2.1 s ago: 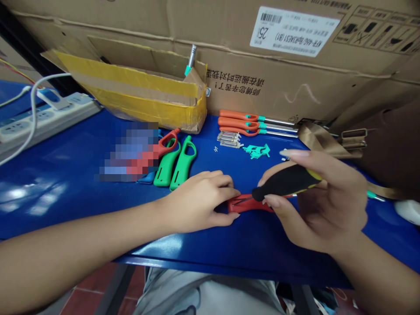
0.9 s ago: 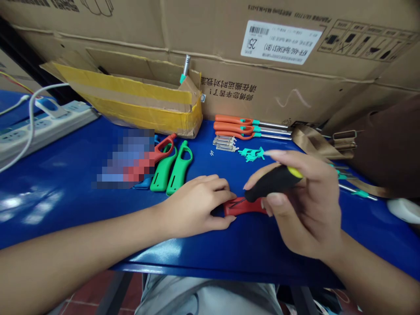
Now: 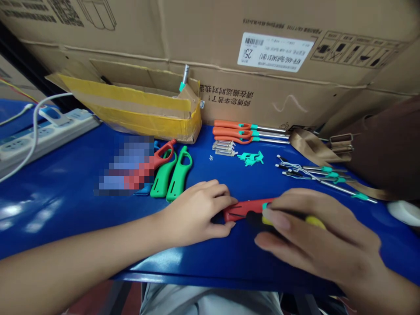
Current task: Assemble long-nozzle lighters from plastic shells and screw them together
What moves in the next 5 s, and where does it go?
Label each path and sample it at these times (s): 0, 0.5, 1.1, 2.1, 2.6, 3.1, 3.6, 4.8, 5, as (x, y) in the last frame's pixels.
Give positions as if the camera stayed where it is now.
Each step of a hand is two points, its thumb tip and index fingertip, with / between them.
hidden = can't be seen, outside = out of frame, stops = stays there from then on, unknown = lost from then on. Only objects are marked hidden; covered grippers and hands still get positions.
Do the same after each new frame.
black and yellow screwdriver: (279, 222) (278, 204) (276, 204) (274, 198) (274, 212) (275, 198) (275, 206) (268, 203) (266, 206)
red long-nozzle lighter: (249, 208) (242, 214) (238, 212) (241, 212) (241, 208) (243, 212) (238, 210) stops
left hand: (234, 225)/(238, 207) (233, 224)/(233, 214) (234, 223)/(234, 212) (236, 224)/(236, 209) (236, 224)/(237, 208) (238, 225)/(236, 209) (237, 223)/(235, 210) stops
right hand: (260, 225)/(251, 219) (274, 220)/(268, 180) (260, 217)/(262, 179) (269, 214)/(268, 177) (278, 222)/(263, 193) (275, 210)/(259, 170) (263, 214)/(259, 182) (264, 209)/(256, 179) (265, 214)/(256, 192)

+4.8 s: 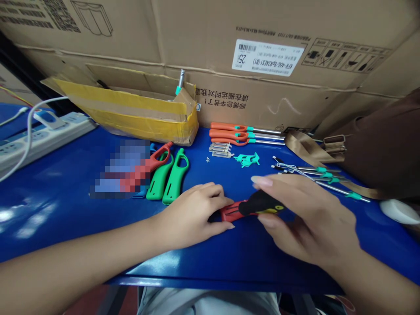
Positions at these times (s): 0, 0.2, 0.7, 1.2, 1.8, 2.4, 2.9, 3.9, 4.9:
black and yellow screwdriver: (259, 203) (257, 206) (254, 214) (259, 203) (259, 207) (292, 148) (284, 155) stops
red long-nozzle lighter: (233, 212) (232, 213) (231, 212) (234, 211) (239, 205) (245, 200) (243, 194) (238, 182) (240, 185)
right hand: (257, 209)/(247, 180) (258, 214)/(247, 192) (252, 219)/(241, 199) (261, 211)/(248, 185) (258, 209)/(250, 191) (296, 144)/(295, 140) (292, 151)/(284, 150) (261, 183)/(254, 178) (258, 187)/(259, 190)

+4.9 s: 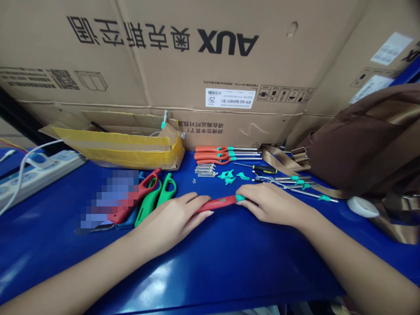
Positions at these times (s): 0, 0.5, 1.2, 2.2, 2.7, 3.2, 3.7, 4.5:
red long-nozzle lighter: (223, 202) (223, 151) hidden (219, 147) stops
green shell cover half: (165, 191) (165, 191) (165, 191) (170, 182) (211, 215) (214, 214) (227, 206) (221, 209)
left hand: (209, 214)/(210, 205) (211, 154)/(210, 153) unknown
right hand: (240, 202)/(242, 205) (250, 176)/(244, 162) (248, 181)/(239, 172) (242, 191)/(234, 188) (234, 230)/(224, 201) (248, 179)/(246, 176) (241, 217)/(238, 205) (256, 178)/(253, 178)

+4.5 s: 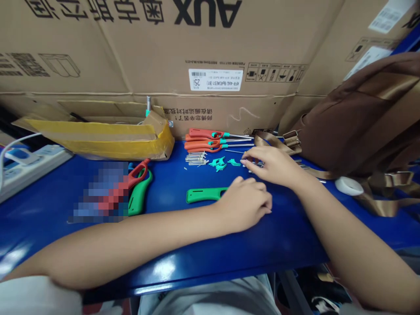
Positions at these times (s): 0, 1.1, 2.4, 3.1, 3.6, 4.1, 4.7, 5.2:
green shell cover half: (210, 194) (203, 195) (200, 179) (200, 183) stops
green shell base half: hidden hidden (201, 195) (209, 215) (210, 210) (210, 210) stops
metal nozzle tube with wires: hidden (297, 177) (297, 177) (297, 177) (271, 167) (270, 163) (269, 159) (237, 187)
left hand: (267, 206)/(266, 209) (203, 207)/(204, 196) (198, 200)/(197, 172) (201, 209)/(205, 201) (202, 221)/(207, 207) (202, 219)/(208, 205) (202, 216)/(209, 202) (198, 214)/(200, 205)
right hand: (244, 163)/(242, 163) (220, 205)/(222, 196) (219, 178)/(229, 189) (233, 173)/(236, 176) (272, 170)/(268, 166) unknown

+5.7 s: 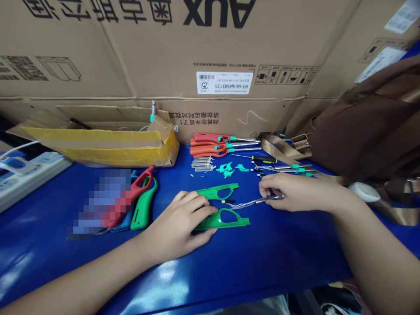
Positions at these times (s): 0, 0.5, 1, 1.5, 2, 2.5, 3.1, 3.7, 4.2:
green shell base half: (220, 220) (216, 215) (214, 212) (213, 212) (214, 212) (212, 212) (211, 215) (217, 216) (217, 215)
metal nozzle tube with wires: (268, 199) (256, 204) (245, 208) (244, 207) (244, 207) (238, 208) (239, 211) (238, 213) (234, 210)
left hand: (214, 229)/(219, 215) (213, 223)/(212, 209) (211, 220)/(208, 206) (213, 222)/(211, 200) (213, 221)/(213, 197) (213, 221)/(213, 198) (216, 223)/(213, 209) (213, 214)/(208, 213) (211, 213)/(207, 213)
right hand: (274, 202)/(271, 202) (259, 206)/(257, 206) (245, 206)/(253, 210) (244, 206)/(254, 210) (247, 208)/(246, 209) (234, 214)/(233, 211) (233, 214)/(234, 214) (234, 216)/(235, 218) (236, 209)/(236, 214)

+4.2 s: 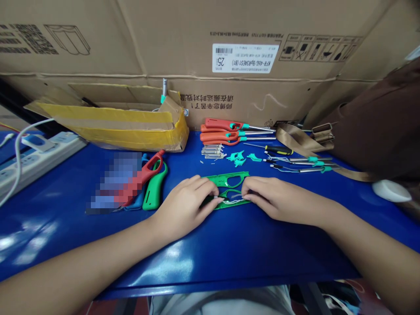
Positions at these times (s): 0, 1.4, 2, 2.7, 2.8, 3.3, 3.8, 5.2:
green shell base half: (226, 202) (225, 203) (225, 200) (218, 200) (217, 201) (217, 201) (220, 201) (221, 202)
metal nozzle tube with wires: (245, 199) (250, 199) (265, 196) (245, 201) (244, 201) (241, 202) stops
teal plastic trigger: (254, 157) (254, 157) (255, 158) (232, 193) (230, 194) (229, 196) stops
right hand: (247, 197)/(247, 203) (246, 197)/(254, 201) (261, 161)/(261, 161) (249, 195)/(245, 196) (248, 197)/(243, 198) (244, 198)/(240, 199) (244, 196)/(246, 201) (243, 199)/(246, 205)

